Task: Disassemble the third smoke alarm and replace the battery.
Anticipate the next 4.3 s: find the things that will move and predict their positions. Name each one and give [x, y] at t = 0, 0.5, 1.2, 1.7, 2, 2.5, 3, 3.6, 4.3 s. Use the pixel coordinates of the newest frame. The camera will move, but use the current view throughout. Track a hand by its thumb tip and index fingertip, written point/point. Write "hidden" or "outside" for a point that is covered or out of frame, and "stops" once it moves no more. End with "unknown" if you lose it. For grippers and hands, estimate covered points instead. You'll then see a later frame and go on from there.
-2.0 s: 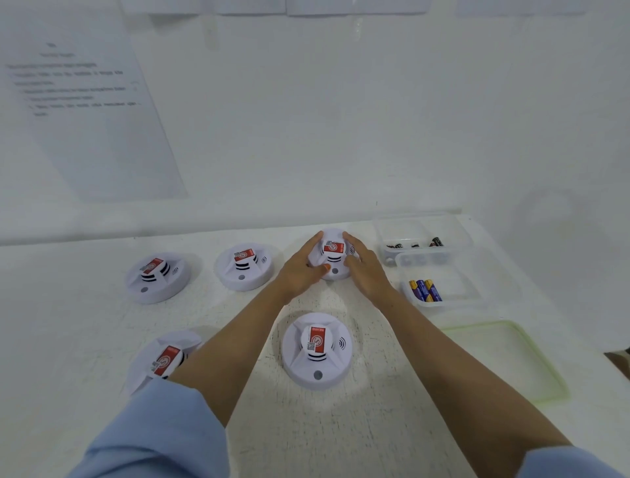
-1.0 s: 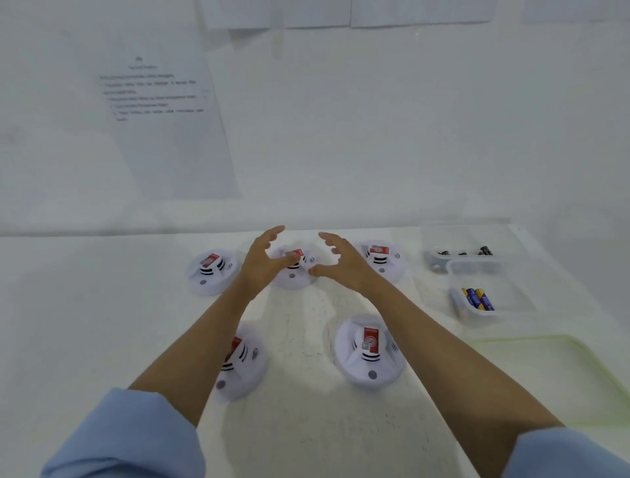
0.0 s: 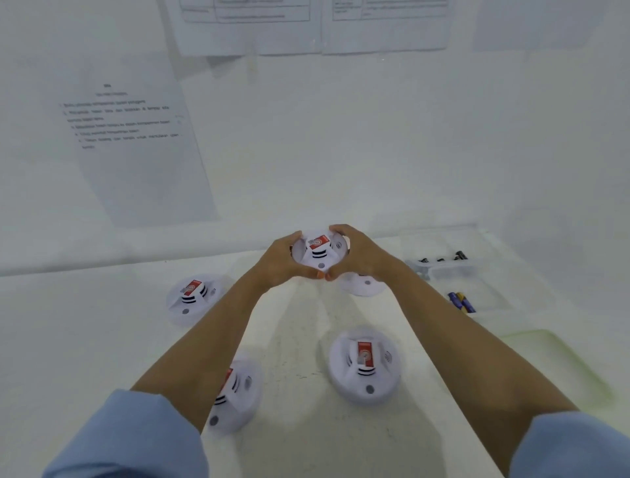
white round smoke alarm: [319, 250] [437, 229] [454, 231] [453, 236] [455, 238] [449, 247] [446, 243] [438, 244] [454, 284]
white plastic mounting plate: hidden hidden [454, 230] [452, 236] [454, 237] [449, 245] [447, 241] [450, 238] [514, 313]
left hand: [324, 279]/[315, 246] [449, 257]/[417, 195] [465, 267]/[433, 211] [465, 273]/[432, 216] [464, 274]/[435, 217] [460, 281]/[436, 225] [459, 277]/[433, 221] [448, 280]/[425, 223] [478, 329]/[428, 257]
right hand: [325, 279]/[330, 230] [453, 223]/[435, 194] [464, 236]/[455, 215] [461, 244]/[455, 218] [458, 256]/[445, 212] [455, 265]/[440, 231] [456, 262]/[432, 223] [460, 262]/[436, 222] [542, 346]/[497, 298]

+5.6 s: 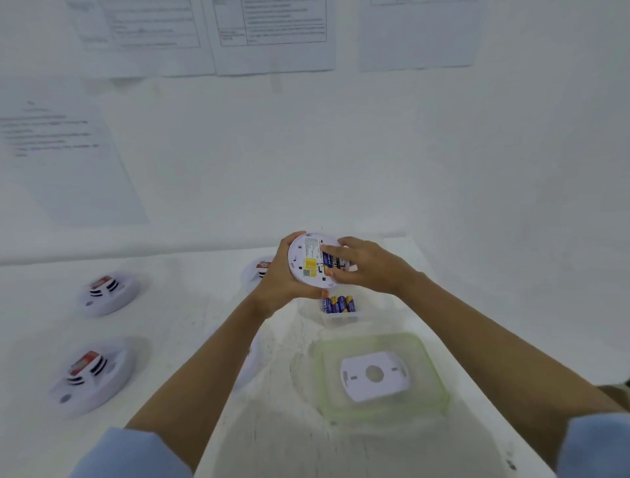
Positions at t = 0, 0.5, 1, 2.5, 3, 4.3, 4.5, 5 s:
white round smoke alarm: [317, 260] [325, 253] [329, 248] [327, 244] [312, 236] [312, 235] [310, 236] [315, 233]
blue and yellow AA battery: [328, 259] [336, 251] [340, 248] [356, 305] stops
black AA battery: [337, 259] [343, 252] [350, 246] [346, 242] [369, 304] stops
left hand: [327, 300]/[310, 240] [338, 285]/[318, 234] [342, 283]/[321, 230] [341, 278]/[318, 224] [325, 269]/[304, 220] [329, 266]/[305, 219] [324, 265]/[302, 219] [325, 265]/[309, 217]
right hand: [330, 270]/[321, 246] [341, 255]/[332, 240] [339, 266]/[338, 239] [339, 236]/[351, 229] [364, 300]/[368, 291] [323, 238]/[320, 227] [326, 242]/[317, 234] [325, 246]/[321, 220]

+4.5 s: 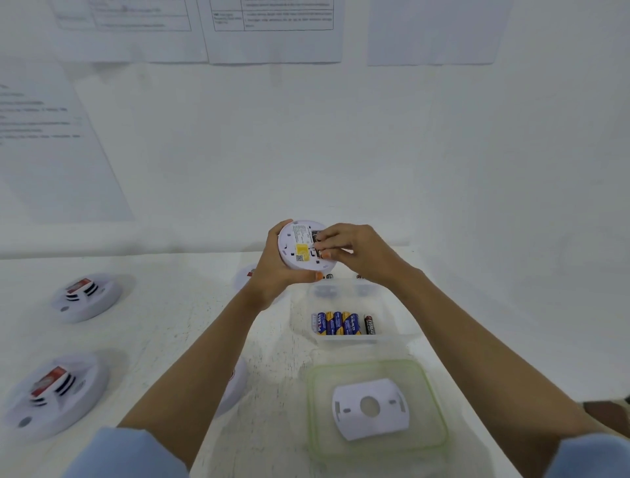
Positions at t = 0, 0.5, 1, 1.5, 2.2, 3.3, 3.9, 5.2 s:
white round smoke alarm: [306, 246] [312, 243] [304, 242] [303, 244] [312, 245] [310, 262] [317, 308] [309, 283]
white plastic mounting plate: [370, 407] [370, 407] [370, 407] [370, 407] [370, 407] [370, 407] [367, 407] [365, 268]
black AA battery: [317, 239] [321, 239] [312, 240] [312, 243] [322, 244] [320, 261] [328, 306] [320, 281]
black AA battery: hidden hidden [323, 276] [326, 262] [332, 234] [330, 261] [338, 305] [331, 281]
left hand: [319, 279]/[299, 227] [321, 279]/[306, 224] [313, 276]/[295, 225] [313, 277]/[294, 225] [322, 282]/[304, 225] [323, 308]/[301, 240] [326, 357]/[301, 282] [320, 331]/[294, 258]
right hand: [324, 254]/[314, 245] [322, 258]/[319, 229] [328, 274]/[329, 270] [334, 246]/[330, 246] [322, 235]/[326, 208] [335, 257]/[333, 235] [376, 422]/[354, 369] [368, 290]/[361, 254]

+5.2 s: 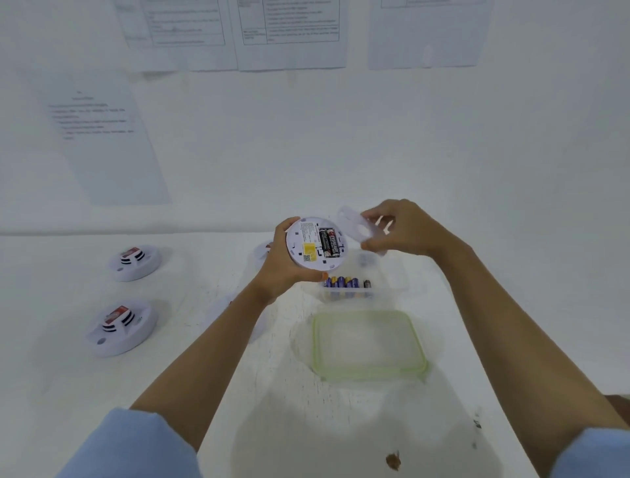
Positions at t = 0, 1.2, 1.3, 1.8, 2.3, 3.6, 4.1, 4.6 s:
white round smoke alarm: [316, 243] [330, 233] [331, 234] [332, 235] [332, 235] [329, 230] [328, 226] [263, 235]
white plastic mounting plate: [360, 229] [332, 228] [332, 231] [334, 233] [334, 233] [332, 229] hidden hidden
left hand: [324, 281]/[305, 224] [340, 263]/[323, 215] [339, 265]/[324, 217] [340, 267]/[323, 217] [336, 267]/[323, 217] [346, 258]/[328, 211] [331, 234]/[300, 198] [258, 246]/[250, 219]
right hand: [362, 246]/[357, 219] [336, 244]/[323, 214] [337, 245]/[324, 216] [339, 248]/[324, 216] [340, 248]/[325, 217] [329, 239]/[325, 214] [331, 230]/[331, 208] [259, 249]/[270, 218]

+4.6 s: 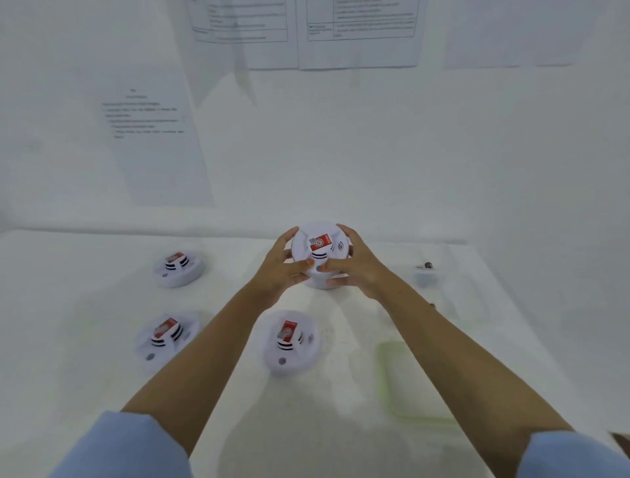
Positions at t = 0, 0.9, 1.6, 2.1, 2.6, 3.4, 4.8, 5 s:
white round smoke alarm: [321, 249] [247, 254] stops
left hand: [315, 261]/[306, 230] [247, 264]/[246, 237] [246, 266]/[246, 238] [244, 265]/[245, 237] [243, 268]/[247, 241] stops
right hand: [318, 265]/[328, 230] [238, 265]/[248, 261] [244, 269]/[260, 242] [247, 270]/[257, 239] [250, 268]/[257, 245] stops

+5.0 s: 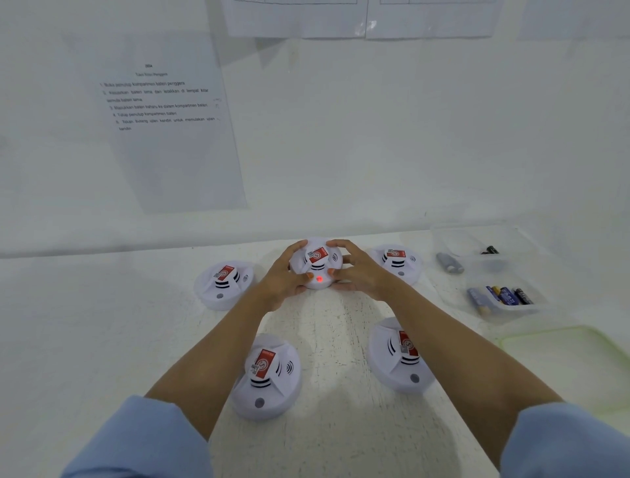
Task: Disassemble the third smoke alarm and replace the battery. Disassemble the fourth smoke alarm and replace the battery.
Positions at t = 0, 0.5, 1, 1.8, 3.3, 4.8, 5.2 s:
white round smoke alarm: [265, 376] [265, 376] [265, 376] [265, 376] [474, 257] [500, 247] [501, 243]
left hand: [314, 276]/[309, 246] [317, 274]/[309, 244] [315, 274]/[308, 251] [288, 319]/[282, 295] [476, 293]/[472, 247] [514, 285]/[486, 224] [518, 281]/[482, 220]
right hand: [325, 272]/[324, 249] [327, 274]/[326, 249] [328, 274]/[327, 253] [291, 354]/[292, 306] [493, 293]/[476, 235] [507, 245]/[498, 228] [508, 265]/[491, 219]

